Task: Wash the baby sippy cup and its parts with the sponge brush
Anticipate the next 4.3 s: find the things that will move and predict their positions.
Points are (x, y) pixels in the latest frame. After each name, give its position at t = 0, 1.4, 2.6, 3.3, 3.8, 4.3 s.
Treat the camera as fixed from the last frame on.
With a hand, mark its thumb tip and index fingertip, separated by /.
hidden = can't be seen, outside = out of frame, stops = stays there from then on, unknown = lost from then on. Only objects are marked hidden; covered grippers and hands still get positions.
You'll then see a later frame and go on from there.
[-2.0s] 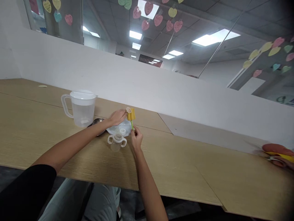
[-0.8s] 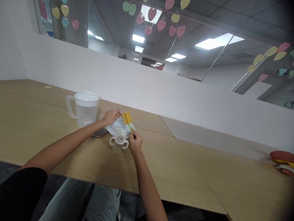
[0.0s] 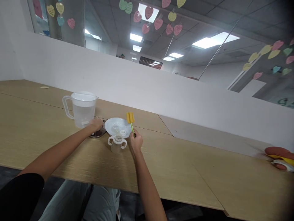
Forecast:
yellow sponge brush with green handle: (131, 123) (131, 124) (131, 123) (128, 124) (127, 127) (130, 125)
clear plastic cap: hidden hidden (118, 124) (120, 114) (122, 115) (125, 115)
left hand: (102, 126)/(100, 127) (118, 125)/(119, 123) (115, 130)/(118, 128) (120, 113)/(119, 109) (128, 114)/(124, 119) (124, 120)/(128, 109)

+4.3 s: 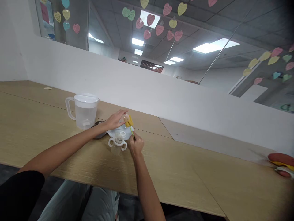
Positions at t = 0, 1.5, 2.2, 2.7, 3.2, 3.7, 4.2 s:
clear plastic cap: (126, 117) (104, 124) hidden hidden hidden hidden (102, 128)
small straw with white weight: hidden hidden hidden (119, 119) (122, 117) (122, 118) (92, 130)
left hand: (125, 122)/(129, 111) (104, 128)/(107, 122) (119, 133)/(118, 132) (120, 123)/(120, 116) (123, 120)/(123, 117) (124, 113)/(120, 122) (103, 126)/(99, 125)

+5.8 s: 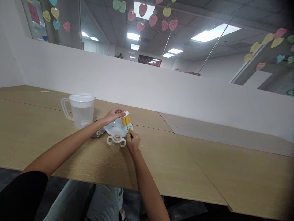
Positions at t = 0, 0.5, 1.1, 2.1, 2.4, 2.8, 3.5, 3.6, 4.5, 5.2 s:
yellow sponge brush with green handle: (127, 125) (127, 124) (134, 122) (134, 123) (134, 123) (134, 123) (132, 123) (132, 123) (121, 125) (118, 125)
clear sippy cup with white handles: (116, 142) (116, 142) (116, 142) (116, 142) (116, 142) (116, 142) (117, 142) (117, 142) (104, 115) (110, 118)
white screw collar ring: (126, 114) (118, 117) (102, 121) (101, 132) (100, 132) stops
left hand: (126, 114)/(125, 112) (118, 119)/(121, 114) (103, 124)/(103, 116) (102, 134)/(102, 128) (101, 134)/(102, 128) (100, 130)/(102, 126) (118, 143)/(117, 134) (118, 145)/(117, 135) (110, 120)/(112, 112) (114, 123)/(118, 121)
right hand: (129, 133)/(127, 130) (130, 133)/(129, 129) (135, 131)/(136, 127) (135, 132)/(135, 129) (135, 132)/(135, 129) (135, 132)/(134, 129) (133, 132)/(132, 128) (133, 131)/(132, 128) (126, 131)/(124, 126) (125, 131)/(124, 130)

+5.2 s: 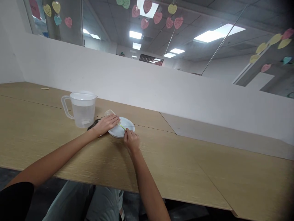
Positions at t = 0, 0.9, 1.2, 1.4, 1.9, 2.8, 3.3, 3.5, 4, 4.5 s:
yellow sponge brush with green handle: (119, 125) (120, 123) (119, 123) (119, 123) (127, 124) (136, 129) (132, 130) (130, 130) (125, 125) (125, 125)
clear sippy cup with white handles: (112, 117) (117, 120) (116, 121) (115, 118) (112, 113) (115, 123) (120, 142) (119, 143) stops
left hand: (115, 123)/(120, 120) (121, 127)/(127, 124) (120, 127)/(125, 125) (118, 123)/(123, 122) (116, 116)/(120, 114) (121, 127)/(122, 119) (125, 149)/(122, 137) (124, 147)/(121, 136) (102, 122)/(104, 125) (104, 125)/(102, 130)
right hand: (126, 131)/(126, 130) (127, 131)/(126, 129) (126, 132)/(125, 131) (127, 131)/(126, 130) (131, 130)/(131, 130) (141, 138)/(141, 134) (139, 139)/(139, 134) (138, 136)/(138, 135) (135, 128)/(135, 126) (136, 124)/(136, 124)

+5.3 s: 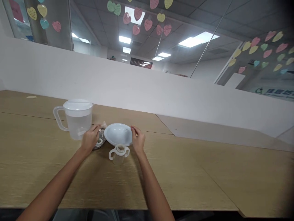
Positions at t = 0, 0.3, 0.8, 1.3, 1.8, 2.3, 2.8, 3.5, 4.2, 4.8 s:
clear silicone nipple: (104, 125) (110, 128) (112, 136) (111, 138) (114, 140) stops
thin wire straw brush: (129, 131) (132, 129) (118, 143) (113, 148) (114, 145) hidden hidden hidden (116, 145) (120, 148)
left hand: (99, 130)/(104, 128) (106, 132)/(109, 133) (113, 137)/(113, 137) (112, 137)/(115, 136) (112, 137)/(116, 137) (117, 141)/(120, 142) (116, 139)/(120, 140) (117, 141)/(120, 140) (115, 139)/(118, 139) (114, 138)/(118, 138)
right hand: (133, 128)/(130, 127) (140, 130)/(136, 127) (117, 163)/(115, 168) (109, 171)/(109, 177) (108, 160)/(105, 166) (111, 151)/(109, 153) (114, 146)/(110, 142) (114, 149)/(110, 145) (112, 153)/(109, 151) (118, 157)/(115, 155)

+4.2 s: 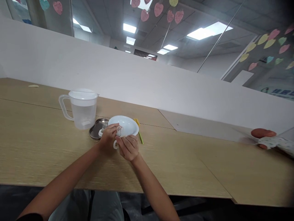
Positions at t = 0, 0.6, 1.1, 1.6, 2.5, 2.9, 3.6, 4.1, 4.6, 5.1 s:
white screw collar ring: (101, 133) (101, 133) (101, 133) (101, 133) (101, 133) (101, 133) (103, 129) (104, 127) (119, 140) (120, 145)
clear silicone nipple: (119, 130) (119, 131) (119, 125) (121, 124) (126, 123) (124, 133) (103, 127) (108, 132) (116, 138) (116, 141)
thin wire straw brush: (120, 135) (125, 137) (131, 123) (131, 126) (132, 126) (130, 126) (127, 127) stops
left hand: (118, 130)/(121, 130) (117, 129)/(121, 129) (117, 124)/(121, 125) (121, 129)/(124, 130) (127, 124)/(128, 126) (125, 135)/(126, 136) (106, 127)/(107, 125) (104, 124)/(101, 126) (117, 140)/(117, 137) (113, 133)/(116, 137)
right hand: (117, 142)/(114, 140) (124, 146)/(121, 144) (141, 121)/(139, 120) (139, 123)/(137, 126) (139, 125)/(136, 126) (138, 125)/(137, 126) (139, 126)/(138, 126) (143, 125)/(141, 126) (119, 145)/(119, 133) (118, 147)/(116, 136)

